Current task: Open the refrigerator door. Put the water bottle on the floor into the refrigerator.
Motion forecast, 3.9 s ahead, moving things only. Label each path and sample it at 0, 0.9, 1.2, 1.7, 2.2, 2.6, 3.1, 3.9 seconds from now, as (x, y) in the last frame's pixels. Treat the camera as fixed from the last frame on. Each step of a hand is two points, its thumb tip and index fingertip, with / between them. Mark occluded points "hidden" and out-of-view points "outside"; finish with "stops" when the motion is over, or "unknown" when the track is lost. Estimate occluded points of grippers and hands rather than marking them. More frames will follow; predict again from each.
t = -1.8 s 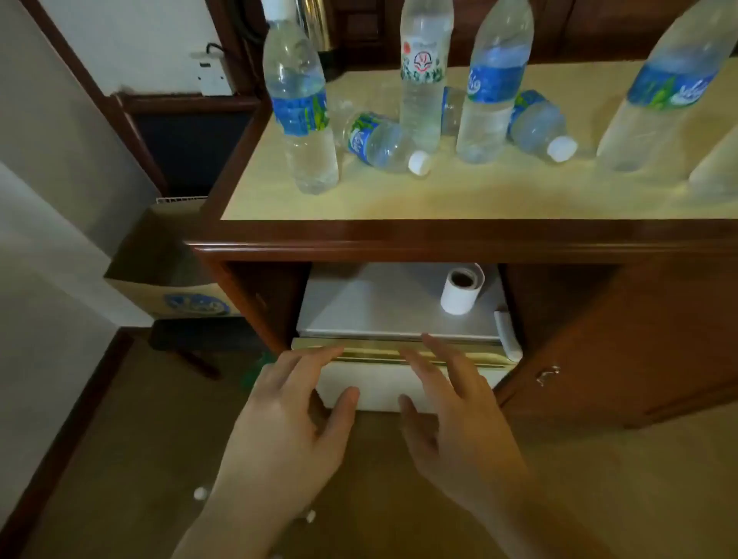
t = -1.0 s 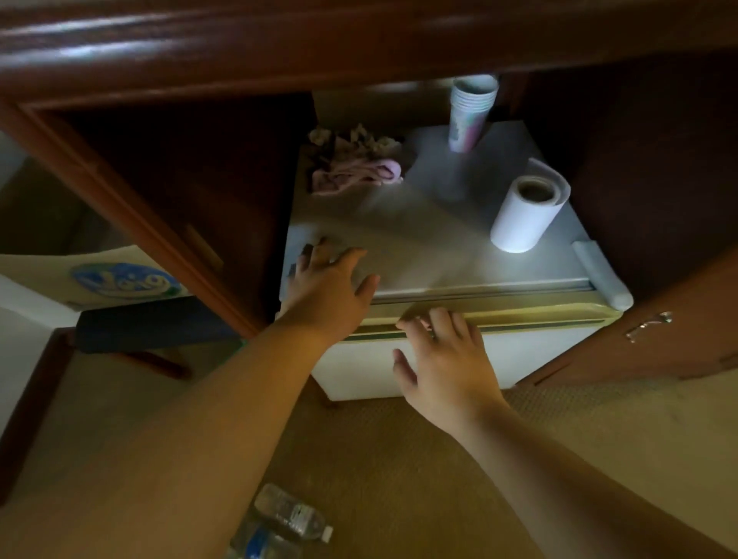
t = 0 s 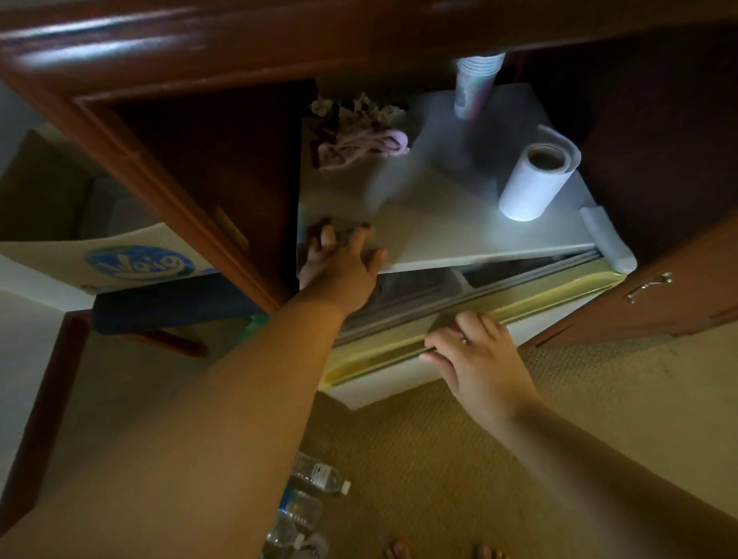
mini refrigerator door: (473, 334) (561, 459) (611, 456) outside outside (561, 334) stops
left hand: (379, 252)/(367, 229) (441, 294)/(403, 246) (444, 308)/(402, 249) (479, 304)/(435, 246) (461, 314)/(432, 249) (459, 391)/(415, 327) outside outside
right hand: (430, 354)/(437, 345) (607, 399)/(639, 352) (620, 380)/(672, 349) (643, 358)/(715, 317) (651, 361)/(719, 303) (617, 390)/(665, 322) (352, 553)/(331, 481) (327, 510)/(327, 478)

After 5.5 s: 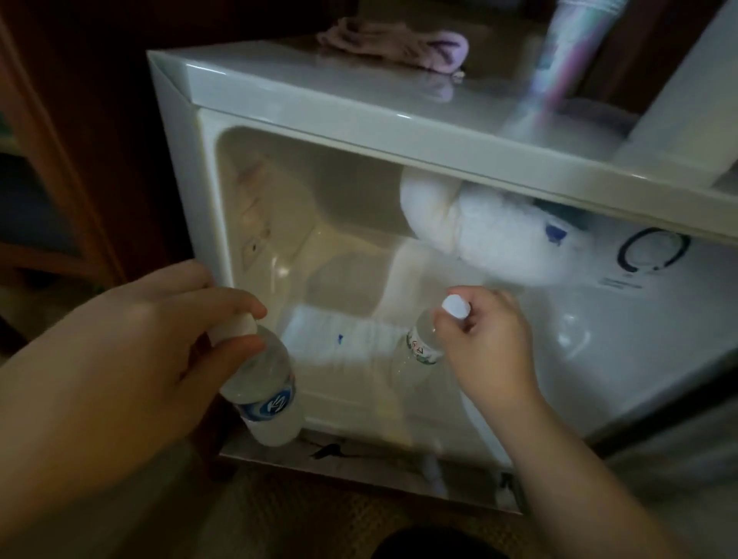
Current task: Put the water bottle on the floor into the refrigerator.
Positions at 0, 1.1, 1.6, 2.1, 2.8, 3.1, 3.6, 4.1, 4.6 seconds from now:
water bottle with white and green label: (422, 346) (504, 318) stops
water bottle with dark blue label: (262, 386) (439, 328) (483, 323) (475, 322) hidden hidden hidden hidden (484, 324)
water bottle with blue and green label: outside outside outside outside outside outside outside outside (326, 376)
left hand: (269, 366)/(276, 343) (450, 290)/(445, 283) (498, 280)/(490, 280) (481, 302)/(470, 271) outside outside outside outside outside
right hand: (444, 312)/(442, 306) (512, 310)/(551, 292) (435, 392)/(454, 372) (404, 437)/(425, 392) (55, 552)/(75, 533) outside outside outside (331, 317)/(334, 291)

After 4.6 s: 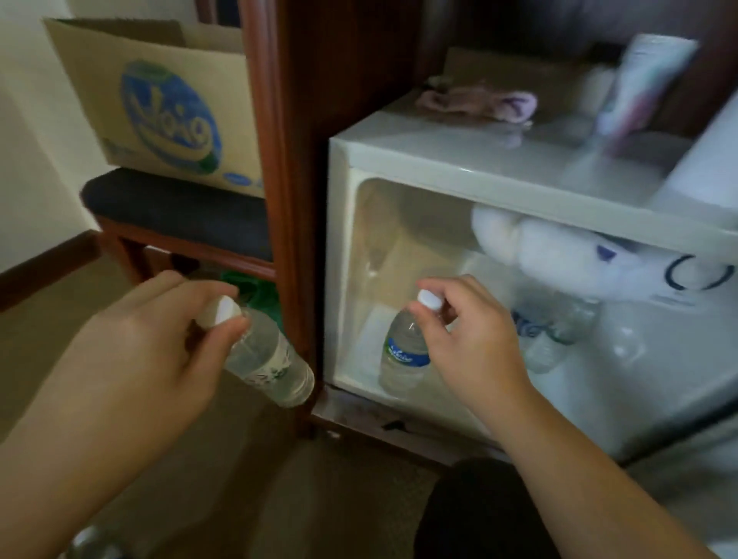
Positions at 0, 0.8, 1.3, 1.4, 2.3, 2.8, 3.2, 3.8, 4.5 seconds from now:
water bottle with blue and green label: (407, 348) (477, 310) (486, 308) stops
water bottle with white, red and green label: (265, 357) (435, 314) (446, 308) (449, 306) (456, 303) hidden hidden hidden (458, 295)
water bottle with blue label: outside outside outside outside outside outside outside outside (282, 415)
water bottle with blue label: outside outside outside outside outside outside outside outside (135, 407)
left hand: (243, 320)/(247, 296) (444, 279)/(438, 264) (467, 269)/(459, 255) (471, 267)/(464, 254) (464, 297)/(463, 247) (66, 434)/(77, 441) outside outside (148, 412)/(125, 379)
right hand: (417, 303)/(419, 286) (491, 285)/(492, 276) (488, 314)/(501, 284) (470, 338)/(481, 316) (407, 399)/(417, 360) (220, 459)/(232, 454) outside/(72, 547) (84, 549)/(104, 514) (276, 387)/(285, 366)

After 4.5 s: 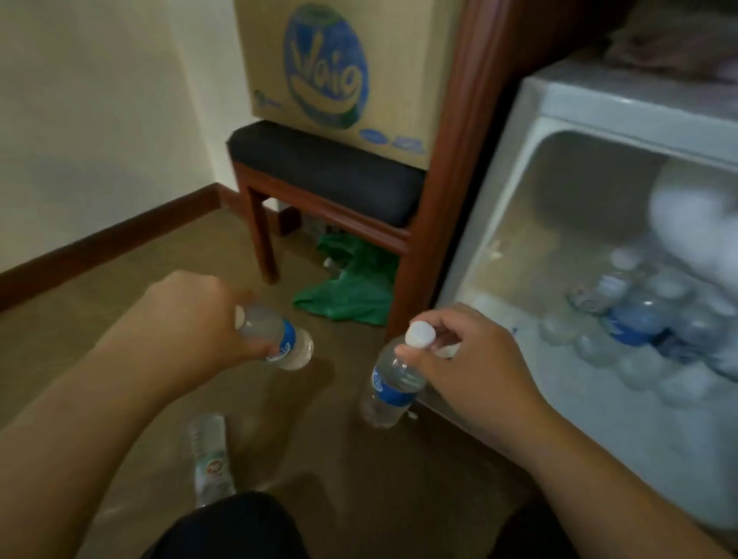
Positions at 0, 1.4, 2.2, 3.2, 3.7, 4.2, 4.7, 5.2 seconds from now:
water bottle with blue label: (394, 380) (548, 295) (562, 283) stops
water bottle with blue label: (274, 338) (541, 295) (527, 277) hidden hidden hidden (525, 268) (525, 268)
water bottle with a red 10 on its label: (211, 463) (211, 463) (211, 463) (211, 463) (194, 476) (232, 430) (466, 378) (690, 372)
water bottle with blue and green label: (15, 527) (15, 527) (15, 527) (15, 527) (15, 527) (82, 493) (347, 348) (558, 345)
left hand: (281, 346)/(260, 311) (539, 273)/(545, 248) (543, 236)/(542, 228) (171, 336)/(155, 348) (18, 503)/outside (69, 458)/(54, 451) (338, 324)/(331, 303) (580, 318)/(570, 298)
right hand: (400, 350)/(411, 330) (576, 267)/(580, 249) (500, 391)/(508, 347) (294, 462)/(304, 457) (190, 541)/(218, 520) (264, 418)/(271, 412) (458, 346)/(463, 314) (712, 350)/(718, 358)

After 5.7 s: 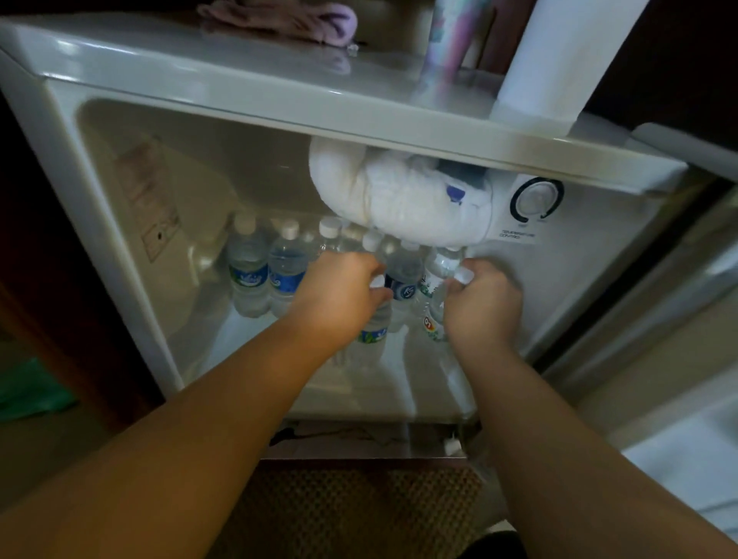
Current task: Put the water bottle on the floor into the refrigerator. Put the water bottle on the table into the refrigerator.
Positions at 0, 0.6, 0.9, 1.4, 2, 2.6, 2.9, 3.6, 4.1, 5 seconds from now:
water bottle with a red 10 on its label: (442, 313) (438, 314) (439, 311) (454, 285) stops
water bottle with blue and green label: (372, 323) (413, 314) (412, 314) (415, 286) stops
left hand: (391, 285)/(379, 264) (436, 275)/(423, 269) (438, 273)/(421, 261) (416, 290)/(400, 258) unknown
right hand: (465, 280)/(460, 273) (459, 277)/(458, 259) (461, 279)/(462, 258) (427, 313)/(474, 269) unknown

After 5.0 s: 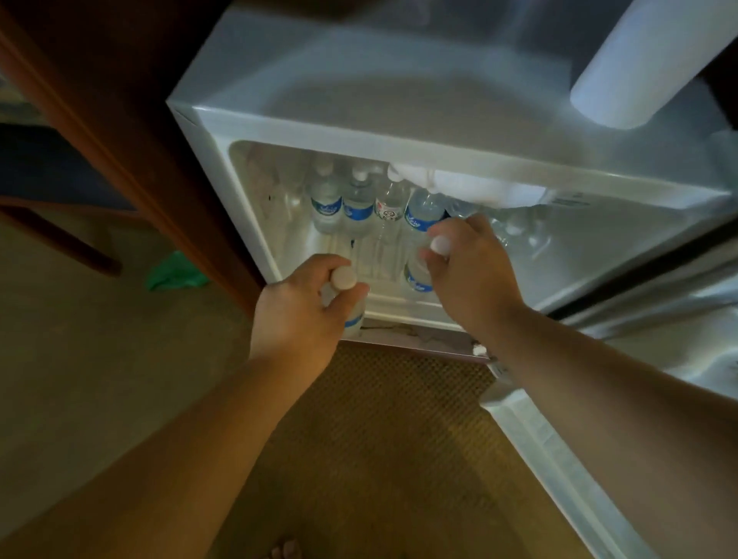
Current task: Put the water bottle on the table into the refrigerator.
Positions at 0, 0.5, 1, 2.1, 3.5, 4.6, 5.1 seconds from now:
water bottle with blue and green label: (347, 307) (365, 269) (382, 248) (386, 234) stops
water bottle with blue and green label: (423, 270) (419, 253) (414, 246) (425, 241) stops
left hand: (362, 285)/(348, 273) (379, 247)/(367, 238) (398, 232)/(390, 219) (394, 251)/(371, 204) unknown
right hand: (429, 246)/(431, 231) (432, 233)/(433, 221) (433, 251)/(432, 211) (437, 297)/(460, 234) unknown

